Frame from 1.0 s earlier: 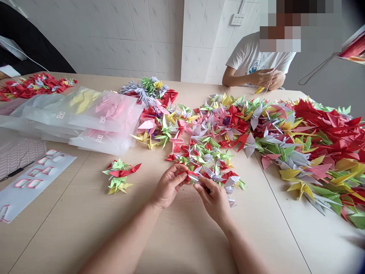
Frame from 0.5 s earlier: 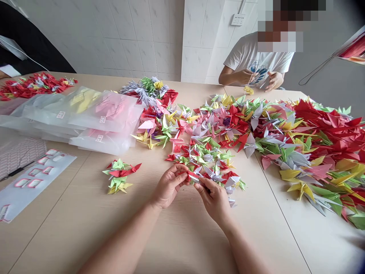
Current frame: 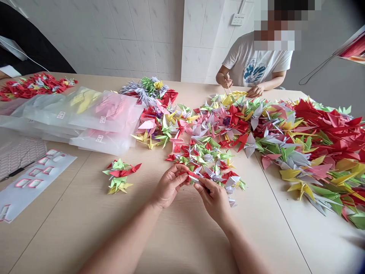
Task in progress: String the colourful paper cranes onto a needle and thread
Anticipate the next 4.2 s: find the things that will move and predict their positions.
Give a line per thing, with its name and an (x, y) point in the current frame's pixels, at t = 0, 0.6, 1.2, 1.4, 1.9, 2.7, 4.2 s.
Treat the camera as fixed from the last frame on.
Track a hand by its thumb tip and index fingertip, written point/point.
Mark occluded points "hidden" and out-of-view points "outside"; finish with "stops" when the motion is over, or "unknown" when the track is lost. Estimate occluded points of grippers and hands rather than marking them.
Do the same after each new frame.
right hand: (196, 184)/(201, 193) (197, 184)/(196, 188) (197, 184)/(198, 189) (197, 184)/(197, 188) (197, 184)/(196, 184) (198, 184)/(199, 191) (197, 185)/(201, 192)

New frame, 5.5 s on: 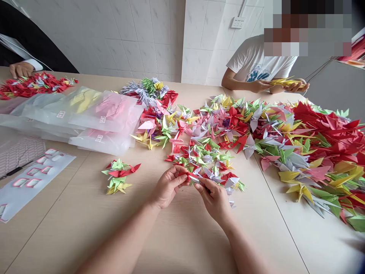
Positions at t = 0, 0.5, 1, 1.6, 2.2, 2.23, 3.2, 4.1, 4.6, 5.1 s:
small metal thread snips: (197, 179) (206, 175) (202, 178) (198, 182) (204, 179) (205, 176) (198, 185) (199, 190) stops
left hand: (187, 175)/(187, 173) (186, 175)/(185, 170) (185, 178)/(186, 171) (189, 185)/(187, 179) (190, 182)/(189, 176) (190, 182)/(189, 176) (191, 183)/(189, 178) (191, 183)/(187, 181) stops
right hand: (198, 184)/(200, 192) (204, 181)/(200, 183) unknown

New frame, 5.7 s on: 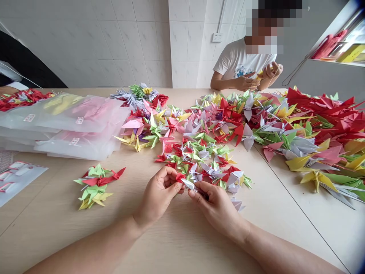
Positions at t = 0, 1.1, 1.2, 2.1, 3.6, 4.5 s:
small metal thread snips: (195, 188) (194, 187) (194, 187) (195, 193) (199, 202) (193, 199)
left hand: (184, 181)/(180, 180) (184, 181)/(180, 180) (184, 181)/(180, 179) (185, 184)/(182, 181) (106, 188)/(98, 174) (100, 182)/(100, 174)
right hand: (189, 190)/(199, 202) (190, 191)/(200, 201) (190, 191)/(200, 201) (189, 198)/(194, 205) (192, 206)/(193, 209) (189, 205)/(191, 206)

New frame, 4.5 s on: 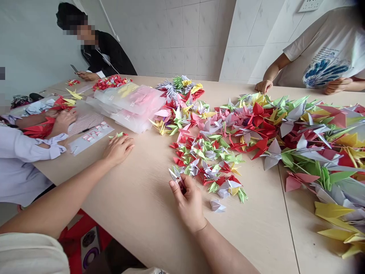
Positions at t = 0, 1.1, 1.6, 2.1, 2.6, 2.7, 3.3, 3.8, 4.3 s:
small metal thread snips: (178, 180) (178, 179) (176, 182) (165, 186) (179, 176) (181, 174) (193, 175) (198, 174) (199, 171)
red paper crane: hidden hidden (161, 155) (148, 159) (147, 156) stops
red paper crane: hidden hidden (163, 171) (164, 173) (167, 178) (168, 182) (182, 182) (189, 177) (184, 171)
light green paper crane: hidden hidden (169, 169) (173, 172) (173, 172) (173, 172) (179, 173) (176, 178) hidden
left hand: (134, 146)/(135, 141) (187, 151)/(189, 147) (162, 165)/(168, 158) (149, 167)/(152, 158) (160, 182)/(168, 175) (158, 183)/(166, 178) (172, 182)/(177, 176) (182, 177)/(185, 169) (185, 173)/(184, 171)
right hand: (173, 182)/(175, 184) (174, 182)/(176, 184) (171, 184)/(174, 188) (163, 192)/(163, 191) unknown

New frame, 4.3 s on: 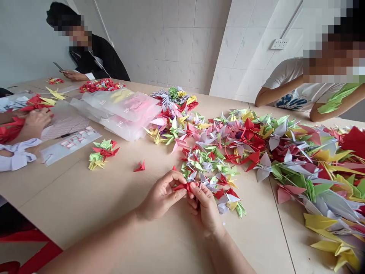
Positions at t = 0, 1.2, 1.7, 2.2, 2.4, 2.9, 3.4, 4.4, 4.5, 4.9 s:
small metal thread snips: (200, 186) (197, 188) (196, 188) (196, 187) (196, 186) (196, 187) (197, 185) (186, 188) stops
red paper crane: (186, 187) (186, 192) (186, 192) (185, 191) (185, 191) (185, 192) (185, 191) (165, 198) stops
red paper crane: (175, 168) (175, 168) (175, 168) (175, 168) (175, 168) (175, 168) (175, 168) (178, 175) stops
left hand: (186, 189)/(185, 187) (183, 190)/(185, 185) (183, 190)/(184, 184) (183, 189)/(184, 186) (183, 188)/(184, 186) (184, 189)/(183, 187) (183, 190)/(183, 184) (173, 171)/(174, 170) stops
right hand: (192, 183)/(192, 194) (190, 186)/(192, 196) (189, 186)/(192, 195) (190, 186)/(190, 195) (189, 185)/(190, 194) (188, 186)/(190, 194) (190, 185)/(190, 195) (181, 192)/(178, 184) stops

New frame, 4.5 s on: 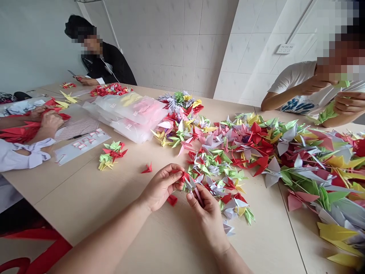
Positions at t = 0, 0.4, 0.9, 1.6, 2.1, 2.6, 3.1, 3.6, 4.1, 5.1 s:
small metal thread snips: (194, 190) (193, 190) (193, 188) (196, 187) (196, 188) (196, 188) (195, 188) (195, 189) (196, 187) (202, 189)
left hand: (182, 173)/(183, 173) (183, 173)/(182, 172) (184, 175)/(182, 173) (188, 178)/(184, 177) (187, 177)/(181, 175) (187, 177)/(181, 175) (186, 177)/(180, 175) (186, 177)/(181, 176) (187, 178)/(182, 177) (185, 174)/(183, 172)
right hand: (189, 194)/(186, 186) (188, 194)/(185, 186) (189, 191)/(185, 188) (192, 190)/(189, 192) (192, 191)/(187, 186) (191, 191)/(187, 190) (190, 192)/(186, 191) (190, 191)/(186, 191) (191, 191)/(187, 190) (197, 189)/(194, 188)

